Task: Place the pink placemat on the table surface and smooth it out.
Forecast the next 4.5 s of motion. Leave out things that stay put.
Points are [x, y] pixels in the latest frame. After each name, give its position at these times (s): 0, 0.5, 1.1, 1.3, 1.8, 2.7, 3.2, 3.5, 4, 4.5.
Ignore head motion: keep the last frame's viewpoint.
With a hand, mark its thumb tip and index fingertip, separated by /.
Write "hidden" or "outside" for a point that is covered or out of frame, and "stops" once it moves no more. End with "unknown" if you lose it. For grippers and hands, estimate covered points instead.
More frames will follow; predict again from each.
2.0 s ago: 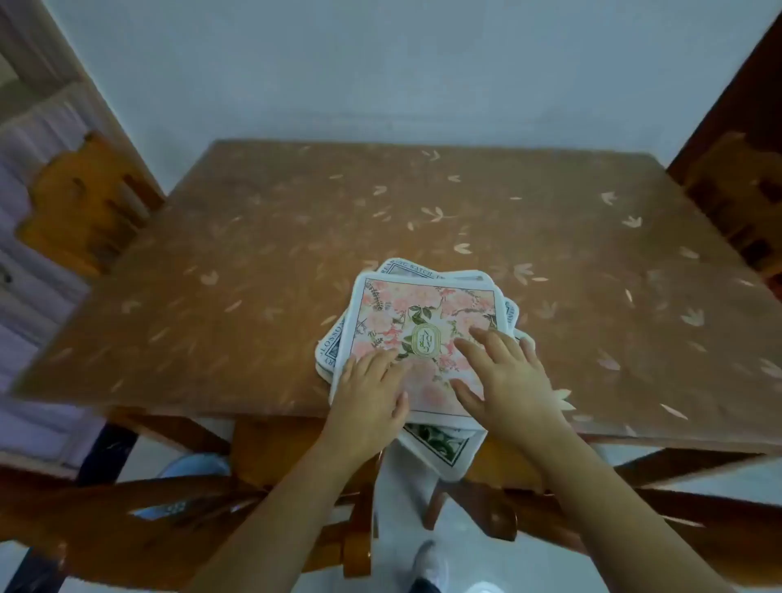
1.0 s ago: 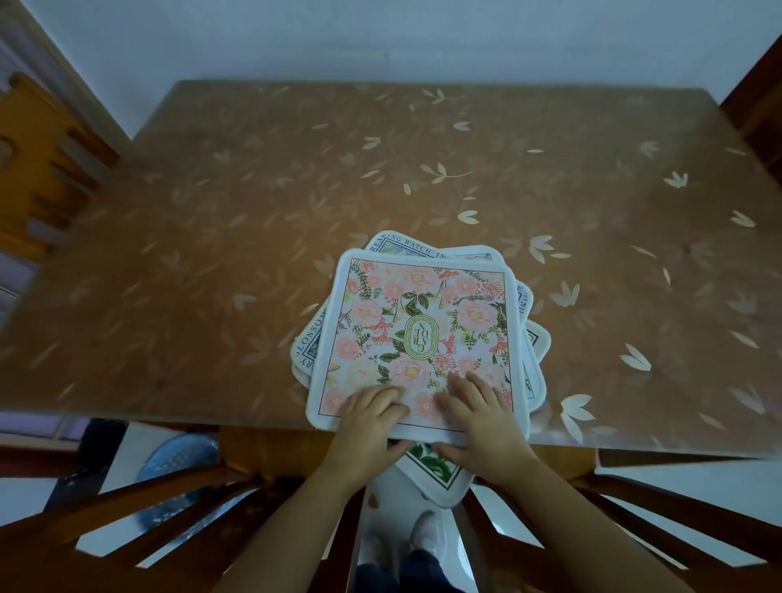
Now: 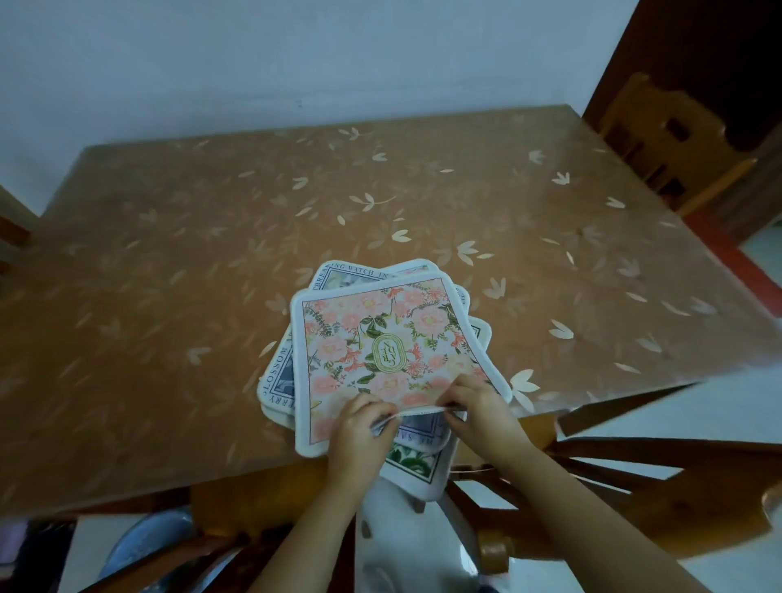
pink floral placemat: [389, 353] [513, 350] [594, 315] [611, 296] [676, 265] [611, 226] [606, 225] [623, 215] [607, 221] [592, 229]
left hand: [397, 418]/[395, 409] [533, 399]/[536, 395] [628, 346]/[632, 343] [646, 333]/[649, 329] [719, 292]/[714, 291] [647, 262]/[649, 261] [654, 274]/[646, 270] [681, 243]/[669, 243] [665, 229]/[650, 229] [656, 230]/[641, 235]
right hand: [448, 409]/[440, 405] [582, 386]/[578, 385] [666, 338]/[662, 338] [683, 322]/[683, 324] [747, 284]/[746, 285] [670, 250]/[667, 249] [664, 259]/[657, 261] [683, 226]/[671, 226] [657, 200]/[644, 199] [633, 205]/[607, 203]

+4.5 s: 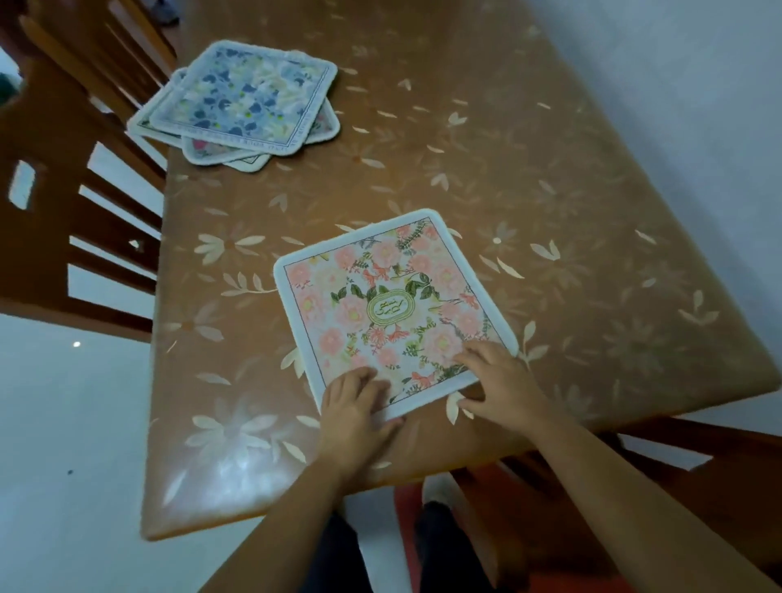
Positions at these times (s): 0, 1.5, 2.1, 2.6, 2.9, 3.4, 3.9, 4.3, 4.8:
pink floral placemat: [391, 307] [520, 272] [509, 270] [471, 276] [475, 279] [472, 292] [480, 294] [504, 301] [502, 301]
left hand: [399, 419]/[384, 383] [451, 339]/[454, 334] [474, 359]/[478, 352] [391, 344]/[402, 331] [443, 369]/[442, 357] [443, 406]/[444, 400] [451, 407]/[449, 399] [468, 411]/[457, 401] [461, 415]/[456, 397]
right hand: [455, 398]/[453, 353] [548, 361]/[549, 358] [500, 370]/[502, 356] [504, 353]/[503, 341] [503, 358]/[504, 350] [522, 377]/[523, 367] [557, 365]/[559, 361] [574, 392]/[573, 378] [575, 388]/[568, 363]

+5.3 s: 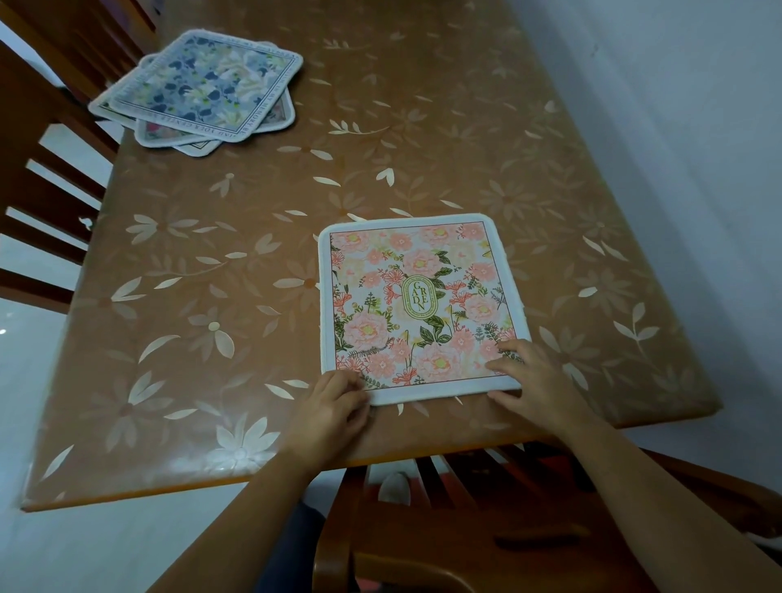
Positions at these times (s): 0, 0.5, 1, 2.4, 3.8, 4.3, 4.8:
left hand: [368, 402]/[363, 400] [359, 408]/[358, 406] [363, 408]/[359, 409] [356, 423]/[355, 394] [420, 370]/[395, 313] [397, 299]/[376, 258] [398, 377]/[377, 324]
right hand: [492, 396]/[490, 369] [498, 389]/[497, 383] [498, 394]/[496, 392] [510, 399]/[514, 392] [414, 365]/[433, 307] [427, 287]/[441, 249] [447, 346]/[466, 313]

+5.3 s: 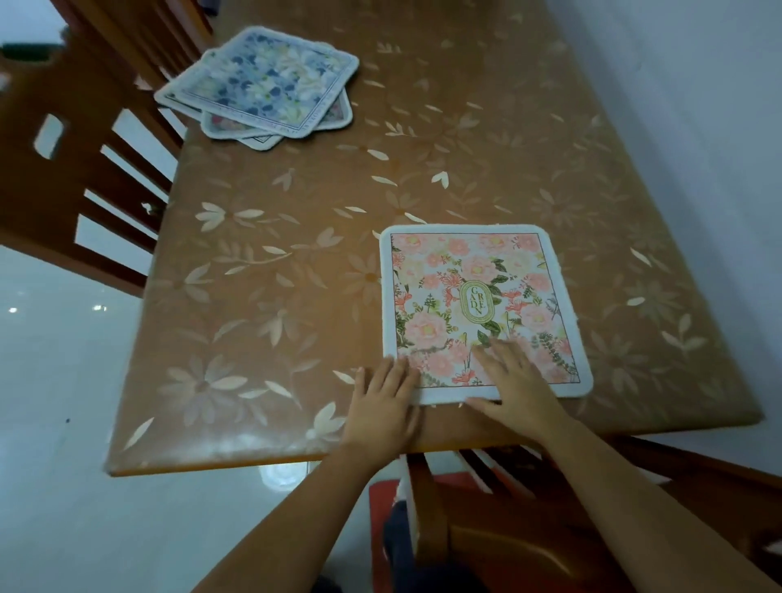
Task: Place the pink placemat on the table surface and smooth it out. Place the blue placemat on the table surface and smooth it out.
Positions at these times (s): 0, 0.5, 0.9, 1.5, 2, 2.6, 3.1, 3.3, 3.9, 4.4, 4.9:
blue floral placemat: [268, 79] [268, 79] [268, 79] [268, 79] [268, 79] [268, 79] [268, 79] [268, 79] [268, 79] [273, 74] [265, 54]
left hand: [419, 401]/[415, 362] [152, 467]/[149, 426] outside outside outside outside [101, 17]/outside [124, 13]/outside [183, 46]/[205, 46] [197, 75]/[221, 75] [209, 57]/[211, 56]
right hand: [464, 395]/[473, 342] [213, 437]/[216, 383] outside outside outside outside/[10, 31] [112, 40]/[140, 25] [132, 37]/[156, 22] [172, 79]/[198, 76] [180, 91]/[200, 83] [190, 48]/[190, 49]

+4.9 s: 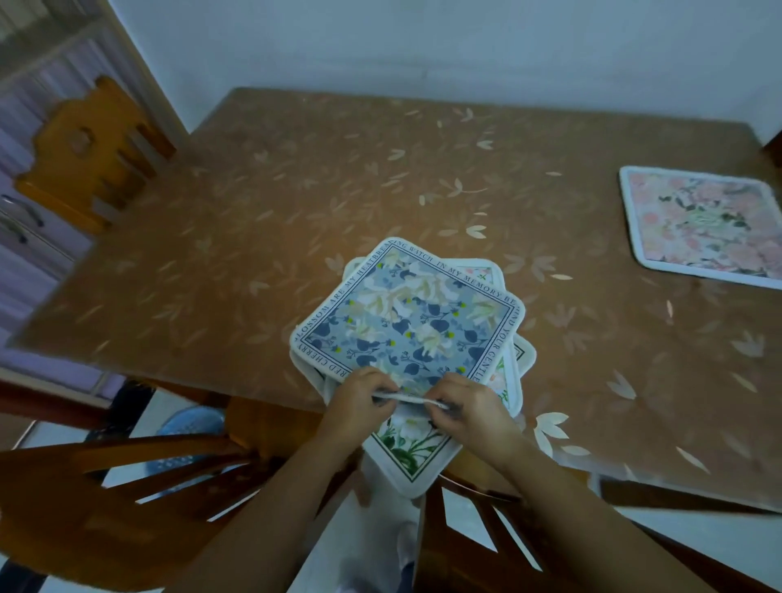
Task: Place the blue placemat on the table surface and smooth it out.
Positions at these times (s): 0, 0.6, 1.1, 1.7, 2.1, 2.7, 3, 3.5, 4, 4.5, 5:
blue floral placemat: [407, 322] [371, 317] [128, 395] outside outside outside outside outside outside [68, 145] [127, 145]
left hand: [391, 397]/[395, 392] [385, 352]/[381, 349] [153, 416]/[143, 411] outside outside outside outside outside outside [83, 145]/[68, 133] [153, 124]/[138, 113]
right hand: [430, 402]/[428, 402] [410, 350]/[402, 348] [182, 407]/[164, 407] outside outside outside outside outside outside [52, 140]/[48, 128] [118, 138]/[120, 138]

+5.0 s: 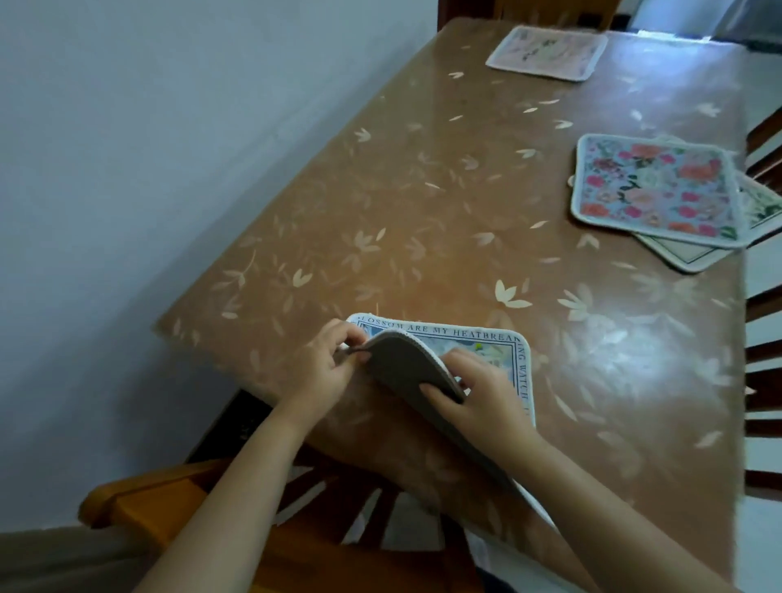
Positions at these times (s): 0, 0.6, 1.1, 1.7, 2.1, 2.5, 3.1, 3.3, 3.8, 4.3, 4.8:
blue floral placemat: [434, 377] [390, 363] [386, 376] [389, 361] [416, 311] [464, 228] [379, 335] [385, 335] [388, 332] [388, 332] [374, 321]
left hand: [365, 352]/[367, 350] [309, 340]/[312, 339] [312, 403]/[314, 403] [313, 380]/[310, 380] [357, 256]/[359, 258] [366, 226]/[363, 219] [293, 339]/[311, 325] [326, 356]/[330, 343] [382, 427]/[379, 387] [369, 428]/[365, 418] [331, 388]/[331, 387]
right hand: [425, 384]/[429, 378] [378, 435]/[375, 427] [371, 446]/[369, 444] [399, 416]/[398, 414] [465, 321]/[466, 323] [473, 280]/[471, 286] [311, 342]/[312, 339] [327, 361]/[344, 345] [403, 418]/[415, 379] [403, 422]/[415, 406] [411, 407]/[412, 389]

